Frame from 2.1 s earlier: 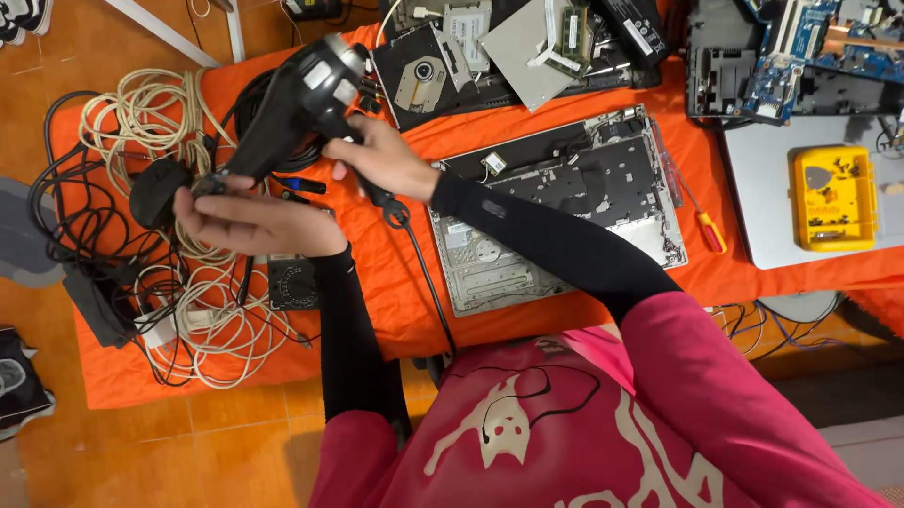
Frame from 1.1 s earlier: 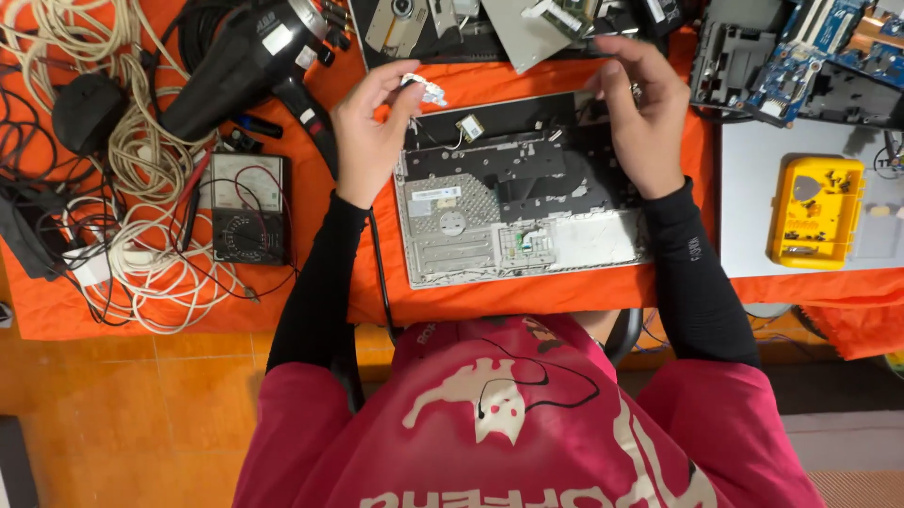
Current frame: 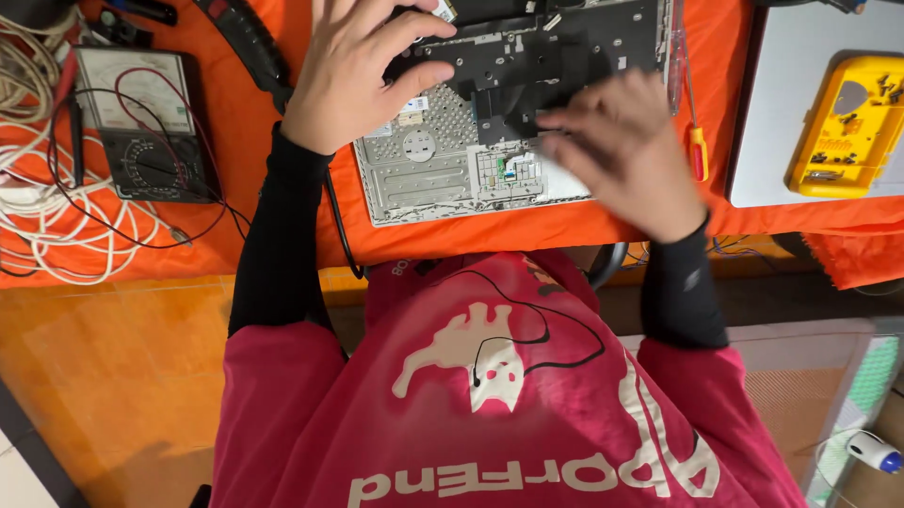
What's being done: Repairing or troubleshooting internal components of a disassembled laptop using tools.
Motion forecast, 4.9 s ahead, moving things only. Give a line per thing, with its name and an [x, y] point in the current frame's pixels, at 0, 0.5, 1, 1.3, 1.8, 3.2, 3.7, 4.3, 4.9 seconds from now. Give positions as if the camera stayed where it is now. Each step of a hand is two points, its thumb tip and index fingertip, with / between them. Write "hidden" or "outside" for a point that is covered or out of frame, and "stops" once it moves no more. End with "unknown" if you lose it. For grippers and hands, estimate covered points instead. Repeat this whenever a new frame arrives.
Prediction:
small white ribbon cable with blue tip: [514, 165] [514, 165] [514, 165] [515, 160] [519, 158] [523, 147] [523, 147] [522, 141] [517, 147]
left hand: [437, 78]/[435, 36] [433, 55]/[423, 43] [491, 183]/[476, 169] [509, 203]/[497, 166] [510, 199]/[508, 165] [522, 198]/[503, 163] [524, 196]/[506, 164] [529, 205]/[510, 188] [528, 203]/[514, 186]
right hand: [550, 145]/[554, 129] [526, 179]/[528, 156] [531, 175]/[531, 164] [534, 160]/[537, 150] [539, 160]/[540, 149] [545, 157]/[542, 142] [538, 164]/[542, 146] [542, 164]/[544, 142] [531, 173]/[540, 150]

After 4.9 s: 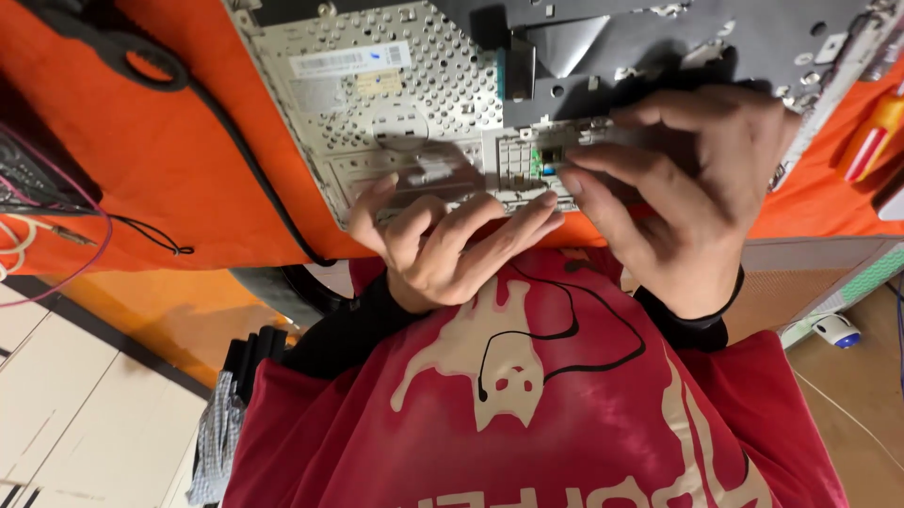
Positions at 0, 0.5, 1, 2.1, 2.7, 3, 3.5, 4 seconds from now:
left hand: [557, 213]/[542, 208] [549, 205]/[548, 187] [543, 204]/[545, 176] [549, 202]/[543, 178] [548, 207]/[544, 181] [552, 206]/[545, 179] [554, 214]/[553, 190] [556, 228]/[550, 203]
right hand: [570, 183]/[591, 150] [572, 162]/[594, 144] [570, 154]/[590, 137] [565, 164]/[578, 142] [567, 161]/[572, 143] [560, 165]/[574, 144] [565, 180]/[573, 154] [566, 187]/[577, 158]

